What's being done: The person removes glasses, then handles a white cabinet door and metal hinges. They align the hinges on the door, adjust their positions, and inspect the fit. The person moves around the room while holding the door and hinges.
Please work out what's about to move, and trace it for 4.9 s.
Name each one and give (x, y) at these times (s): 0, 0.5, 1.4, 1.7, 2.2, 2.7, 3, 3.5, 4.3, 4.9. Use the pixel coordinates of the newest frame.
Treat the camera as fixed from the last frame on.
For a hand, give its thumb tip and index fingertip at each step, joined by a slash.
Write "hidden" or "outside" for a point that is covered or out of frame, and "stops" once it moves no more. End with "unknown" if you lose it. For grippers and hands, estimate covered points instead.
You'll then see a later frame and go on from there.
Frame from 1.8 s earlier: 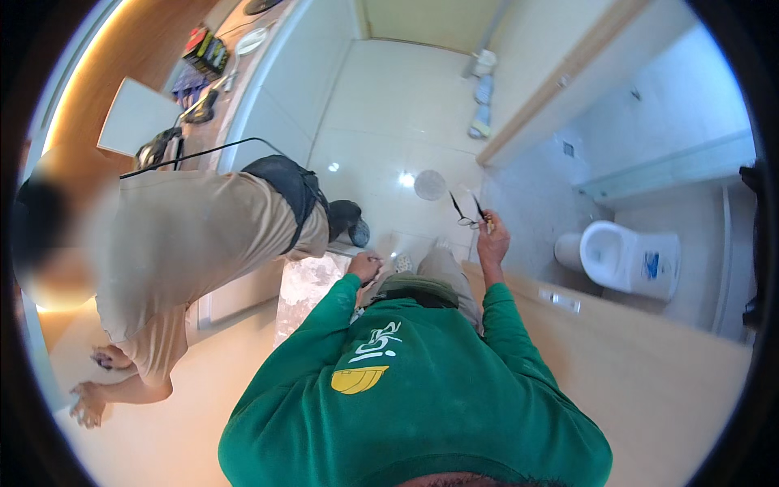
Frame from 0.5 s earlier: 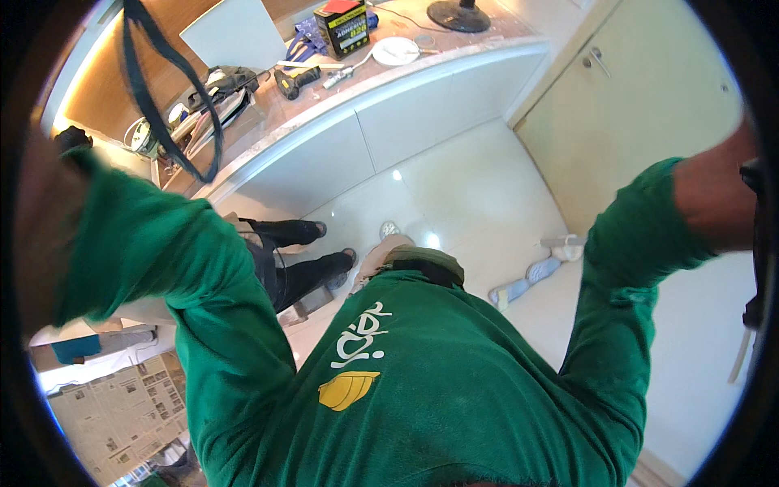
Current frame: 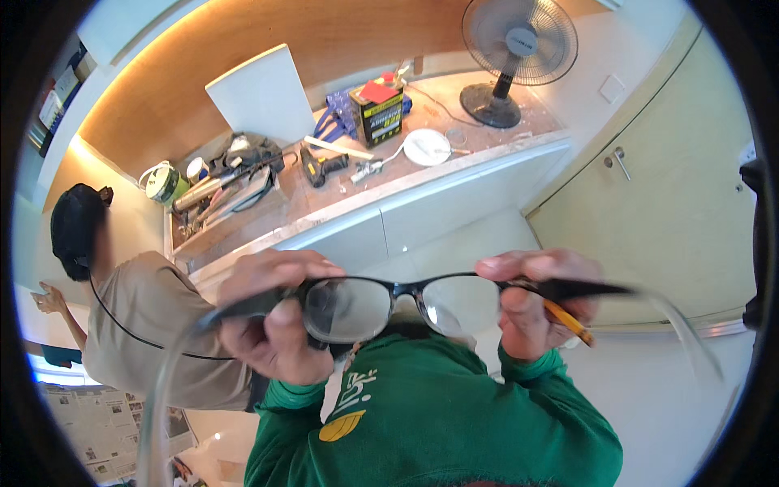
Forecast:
yellow pencil: (564, 318) (633, 172) (463, 41) outside hidden hidden hidden hidden hidden hidden
black tape measure with strap: (314, 340) (231, 320) hidden hidden hidden hidden (300, 204) stops
white edge banding strip: (338, 149) (338, 149) (338, 149) (338, 149) (344, 152) (342, 156) (331, 137) (302, 87) (262, 57) (239, 82)
left hand: (280, 307)/(285, 264) (178, 317)/(130, 265) (319, 202)/(315, 202) (318, 196)/(316, 192) (333, 152)/(339, 147) (333, 155)/(336, 151) (326, 139)/(329, 134) (276, 93)/(271, 83) (226, 103)/(217, 101) (211, 106)/(210, 101)
right hand: (498, 290)/(519, 262) (670, 164)/(634, 184) (479, 51)/(472, 44) (506, 13)/outside unknown

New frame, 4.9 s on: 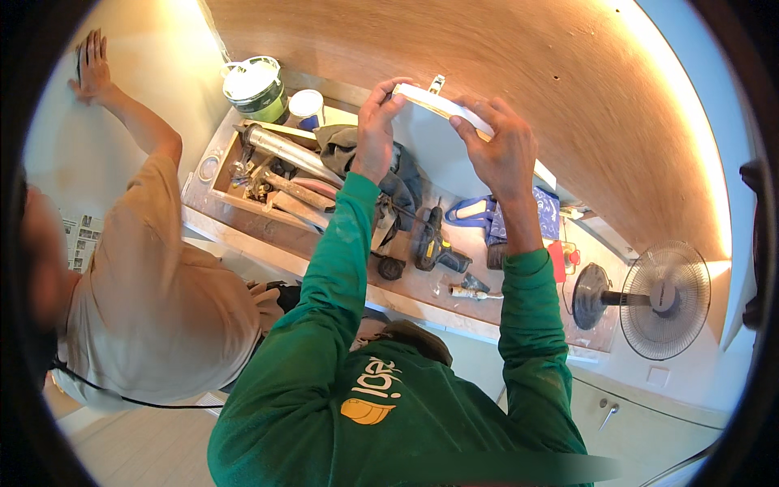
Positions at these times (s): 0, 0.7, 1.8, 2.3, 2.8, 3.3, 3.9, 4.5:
left hand: (406, 95)/(407, 78) (415, 95)/(412, 84) (402, 86)/(414, 84) (405, 98)/(410, 84) (416, 96)/(413, 89) (414, 95)/(411, 88) (424, 94)/(412, 91) (422, 95)/(411, 90)
right hand: (454, 120)/(458, 102) (452, 120)/(456, 102) (448, 121)/(453, 104) (446, 122)/(451, 108) (444, 121)/(450, 108) (446, 122)/(451, 109) (448, 123)/(456, 110) (459, 129)/(469, 116)

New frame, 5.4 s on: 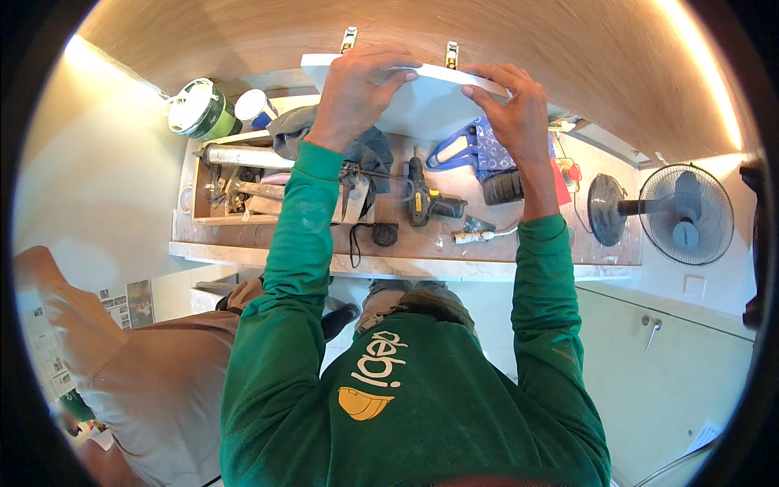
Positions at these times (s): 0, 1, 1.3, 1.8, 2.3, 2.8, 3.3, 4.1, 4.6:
white edge banding strip: (420, 69) (414, 83) (413, 80) (413, 79) (418, 76) (412, 73) (413, 76) (393, 74) (393, 66)
white cabinet door with hinges: (421, 105) (419, 106) (418, 105) (422, 104) (427, 103) (426, 105) (426, 112) (402, 110) (401, 100)
left hand: (415, 76)/(418, 62) (472, 94)/(475, 76) (480, 98)/(484, 80) (486, 103)/(488, 84) (481, 100)/(478, 83) (470, 87)/(457, 83) (431, 90)/(433, 70) (343, 85)/(313, 64) (348, 75)/(332, 62)
right hand: (466, 90)/(470, 68) (479, 101)/(491, 81) (474, 100)/(484, 87) (475, 100)/(483, 88) (467, 100)/(475, 89) (465, 102)/(476, 89) (472, 103)/(483, 80) (471, 94)/(477, 92) (421, 73)/(444, 67)

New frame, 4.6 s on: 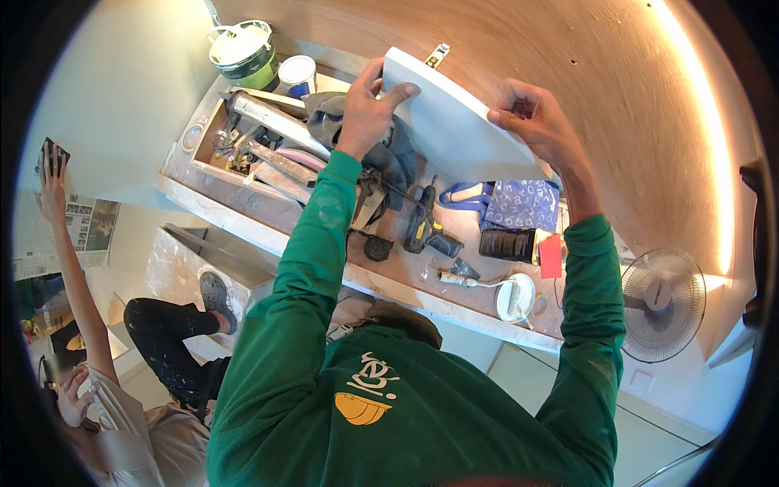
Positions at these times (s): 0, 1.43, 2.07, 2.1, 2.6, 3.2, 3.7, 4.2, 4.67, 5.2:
white edge banding strip: (465, 97) (459, 97) (459, 97) (461, 98) (459, 101) (408, 72) (449, 95) (476, 114) (480, 103) (428, 63)
right hand: (488, 116)/(510, 120) (387, 46)/(387, 56) (388, 52)/(395, 64) (389, 56)/(397, 66) (405, 14)/(419, 32) (390, 46)/(397, 55) (376, 62)/(375, 58) (424, 100)/(395, 62) (466, 98)/(444, 65) (437, 77)/(459, 71)

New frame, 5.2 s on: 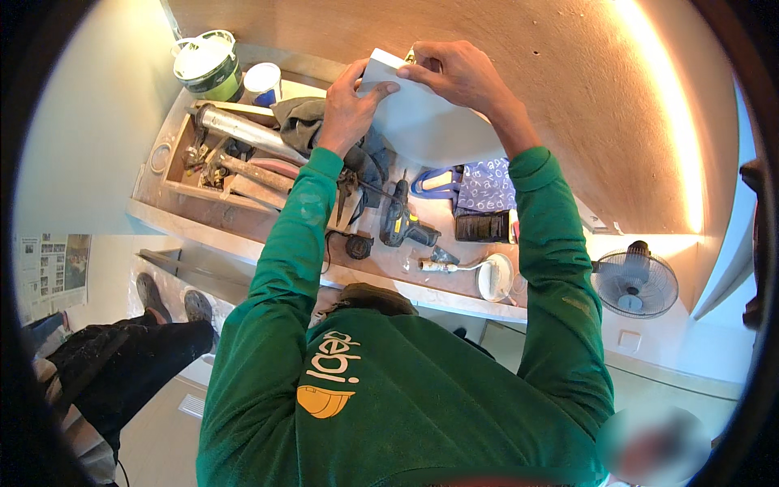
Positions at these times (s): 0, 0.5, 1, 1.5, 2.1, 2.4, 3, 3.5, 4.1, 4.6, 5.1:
white edge banding strip: (397, 63) (388, 58) (451, 96) (459, 108) (443, 86) (457, 96) (457, 104) (455, 103) (451, 104) (460, 112) (452, 102)
white cabinet door with hinges: (435, 124) (429, 128) (438, 126) (450, 132) (416, 125) (427, 129) (429, 136) (436, 135) (434, 132) (440, 140) (440, 134)
left hand: (398, 85)/(384, 68) (397, 88)/(383, 70) (395, 86)/(384, 73) (371, 83)/(369, 72) (370, 51)/(379, 27) (379, 61)/(394, 52) (390, 71)/(387, 58) (420, 95)/(396, 70) (422, 98)/(411, 81) (480, 136)/(454, 105) (449, 114)/(455, 100)
right hand: (408, 76)/(427, 69) (391, 71)/(410, 66) (463, 104)/(462, 97) (362, 68)/(384, 60) (451, 102)/(455, 94) (465, 118)/(473, 102) (463, 122)/(474, 105) (466, 127)/(492, 126) (475, 133)/(492, 132) stops

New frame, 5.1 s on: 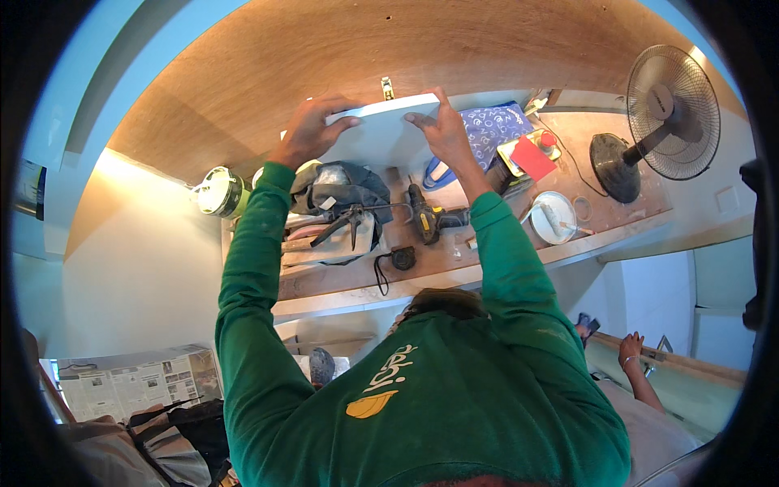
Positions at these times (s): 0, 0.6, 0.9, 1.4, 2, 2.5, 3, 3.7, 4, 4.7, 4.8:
white edge banding strip: (365, 110) (366, 112) (377, 108) (365, 109) (365, 110) (363, 109) (364, 106) (339, 115) (354, 127) (356, 213) (355, 217)
white cabinet door with hinges: (377, 138) (373, 137) (376, 143) (372, 137) (372, 140) (370, 139) (372, 141) (372, 136) (365, 146) (373, 184) (374, 187)
left hand: (363, 121)/(362, 107) (350, 118)/(350, 114) (400, 114)/(373, 106) (347, 124)/(334, 117) (356, 122)/(339, 117) (349, 125)/(346, 110) (382, 108)/(353, 107) (426, 106)/(400, 98) (384, 125)/(379, 115) (353, 212)/(345, 204) (366, 214)/(349, 207)
right hand: (405, 114)/(420, 101) (405, 116)/(423, 102) (405, 116)/(424, 102) (404, 114)/(424, 97) (404, 113)/(424, 96) (404, 112)/(423, 95) (404, 110)/(420, 95) (408, 118)/(418, 100) (407, 131)/(415, 115) (411, 217)/(405, 205) (411, 222)/(405, 210)

